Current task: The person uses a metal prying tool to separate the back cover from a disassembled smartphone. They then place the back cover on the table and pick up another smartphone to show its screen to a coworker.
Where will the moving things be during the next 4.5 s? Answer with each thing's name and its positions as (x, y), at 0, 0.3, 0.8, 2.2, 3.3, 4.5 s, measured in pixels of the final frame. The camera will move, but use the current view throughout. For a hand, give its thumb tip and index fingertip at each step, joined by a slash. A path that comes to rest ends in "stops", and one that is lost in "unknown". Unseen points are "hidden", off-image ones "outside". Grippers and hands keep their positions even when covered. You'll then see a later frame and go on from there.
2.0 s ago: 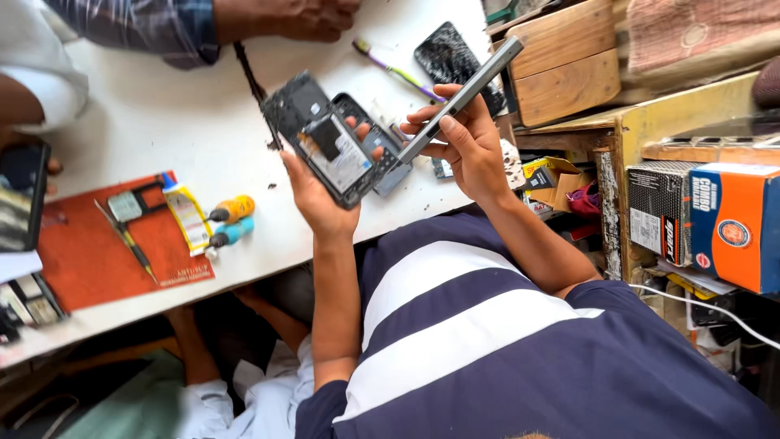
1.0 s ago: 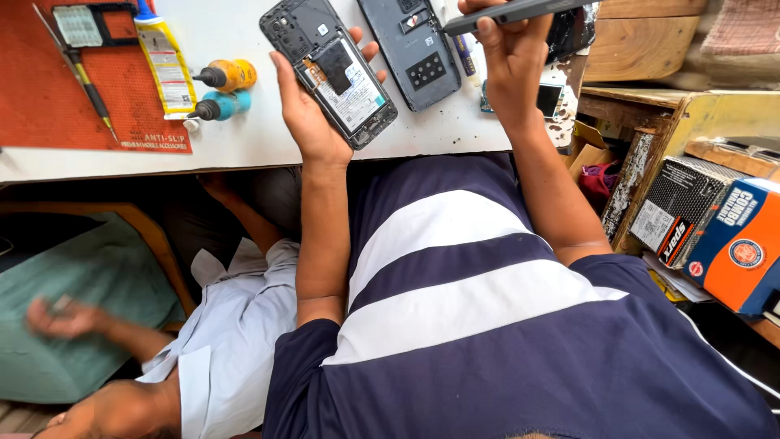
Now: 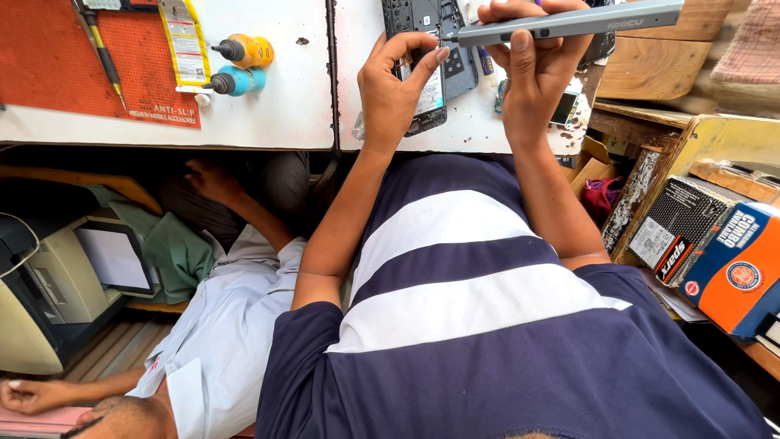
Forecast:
opened smartphone with exposed battery: (417, 61) (415, 60) (410, 57) (437, 48) (372, 72) (377, 45)
gray pen-shaped electric screwdriver: (563, 24) (565, 29) (570, 24) (571, 10) hidden outside
left hand: (445, 52)/(436, 45) (445, 51)/(436, 46) (434, 48)/(428, 45) (444, 35)/(446, 27) (368, 27)/(370, 17) (399, 46)/(394, 39)
right hand: (520, 35)/(547, 7) (522, 38)/(550, 9) (527, 33)/(552, 9) (526, 25)/(552, 1) outside outside

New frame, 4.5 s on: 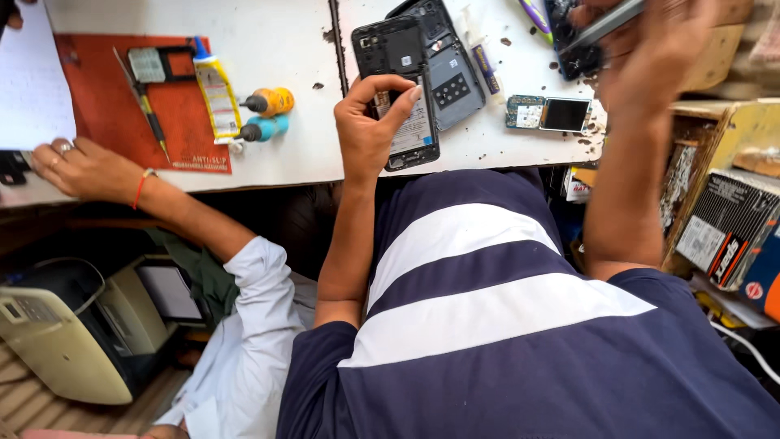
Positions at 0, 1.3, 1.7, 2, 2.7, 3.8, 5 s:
opened smartphone with exposed battery: (396, 94) (419, 77) (416, 80) (425, 82) (423, 84) (388, 103) (418, 111)
gray pen-shaped electric screwdriver: (609, 23) (631, 13) (554, 16) (519, 24) (543, 21) (543, 46) (528, 70)
left hand: (416, 92)/(411, 87) (433, 69)/(436, 55) (441, 80)/(435, 59) (448, 83)/(447, 60) (444, 86)/(441, 74) (389, 92)/(362, 54) (417, 105)/(397, 64)
right hand: outside (575, 30)/(588, 3) (555, 18)/outside (540, 9)/outside (544, 20)/outside (497, 63)/(506, 49) (473, 95)/(492, 66)

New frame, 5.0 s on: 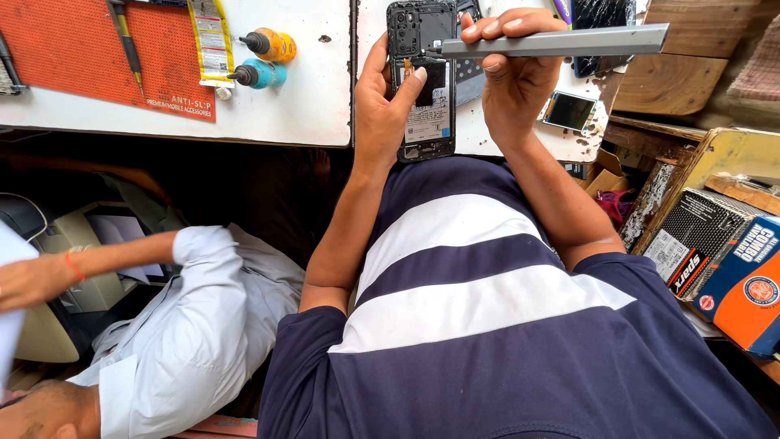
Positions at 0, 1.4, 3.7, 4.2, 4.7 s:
opened smartphone with exposed battery: (422, 80) (425, 82) (414, 95) (404, 92) (402, 91)
gray pen-shaped electric screwdriver: (548, 44) (548, 58) (662, 102) hidden hidden
left hand: (422, 73)/(405, 26) (431, 73)/(417, 27) (418, 74)/(417, 64) (407, 69)/(404, 58) (403, 65)/(404, 58)
right hand: (489, 64)/(511, 36) (484, 72)/(508, 46) (679, 63)/(677, 69) unknown

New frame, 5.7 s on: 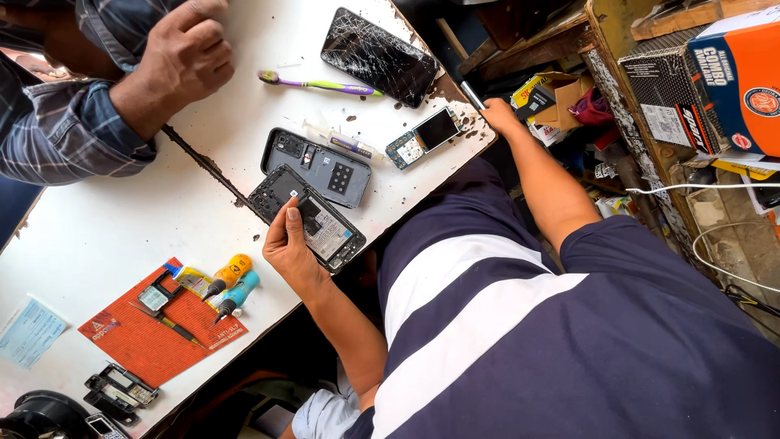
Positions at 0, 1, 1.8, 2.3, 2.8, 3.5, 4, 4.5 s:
opened smartphone with exposed battery: (307, 218) (310, 221) (323, 204) (339, 170) (335, 173) (338, 172) (329, 175) (336, 171)
gray pen-shaped electric screwdriver: (475, 99) hidden (507, 46) (413, 100) (400, 96) (400, 101) (403, 101) (391, 109)
left hand: (290, 208)/(292, 200) (297, 211)/(294, 202) (319, 189)/(312, 179) (350, 165)/(343, 150) (346, 167)/(338, 151) (347, 165)/(338, 151) (345, 170)/(304, 144) (350, 168)/(274, 147)
right hand: (461, 108)/(471, 107) (458, 105)/(463, 105) (515, 38)/(491, 24) (372, 146)/(372, 111) (366, 146)/(363, 112) (363, 150)/(363, 117) (366, 143)/(366, 109) (355, 146)/(354, 119)

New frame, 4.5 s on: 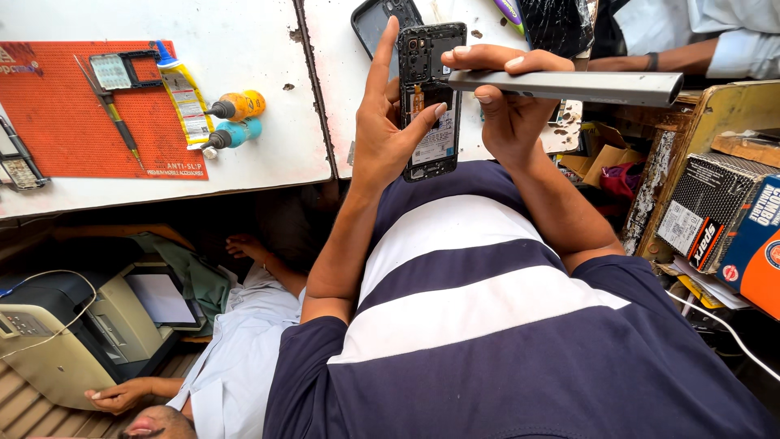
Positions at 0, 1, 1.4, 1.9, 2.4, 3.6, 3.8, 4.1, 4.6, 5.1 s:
opened smartphone with exposed battery: (431, 101) (429, 102) (426, 103) (408, 118) (355, 139) (391, 139) stops
gray pen-shaped electric screwdriver: (561, 84) (544, 89) (539, 81) (535, 27) (449, 6) (465, 69) (463, 69) stops
left hand: (445, 108)/(388, 25) (444, 107)/(395, 28) (439, 107)/(393, 30) (419, 118)/(371, 53) (338, 129)/(316, 95) (381, 134)/(346, 83) stops
right hand: (488, 94)/(512, 65) (473, 92)/(497, 68) (464, 88)/(490, 66) (470, 60)/(482, 29) (442, 12)/outside (413, 105)/(416, 70) (411, 107)/(414, 73) (411, 110)/(416, 74) stops

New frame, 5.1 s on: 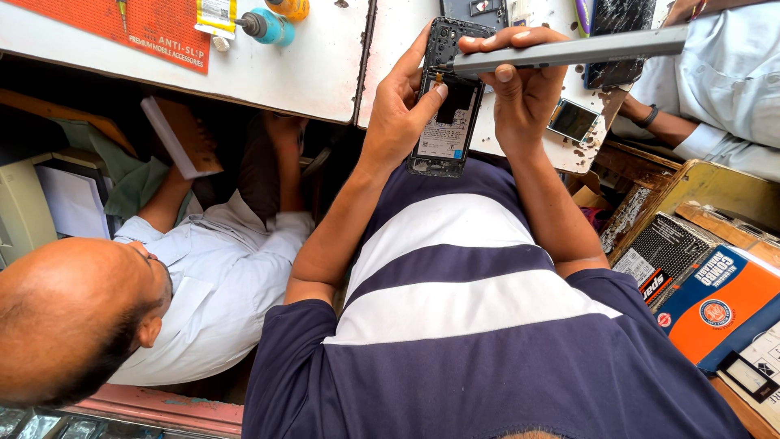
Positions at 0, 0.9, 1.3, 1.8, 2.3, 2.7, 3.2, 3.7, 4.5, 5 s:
opened smartphone with exposed battery: (450, 98) (443, 98) (420, 111) (414, 105) (420, 100) (423, 98) (422, 117) (429, 121) (435, 129) (433, 131)
gray pen-shaped electric screwdriver: (567, 51) (532, 90) (516, 54) (496, 54) (498, 56) (559, 21) outside (600, 2) (541, 68) (533, 71)
left hand: (445, 92)/(432, 25) (438, 91)/(423, 26) (420, 99)/(395, 35) (412, 97)/(384, 37) (417, 92)/(388, 33) (414, 94)/(383, 15) (398, 70)/(396, 48) (407, 68)/(418, 47) (408, 74)/(429, 57) (407, 75)/(429, 58)
right hand: (501, 69)/(518, 39) (468, 85)/(484, 66) (449, 70)/(467, 49) (437, 70)/(452, 48) (437, 71)/(454, 49) (483, 52)/(506, 22) (547, 6)/outside (542, 16)/outside (479, 80)/(492, 53) (475, 82)/(489, 57)

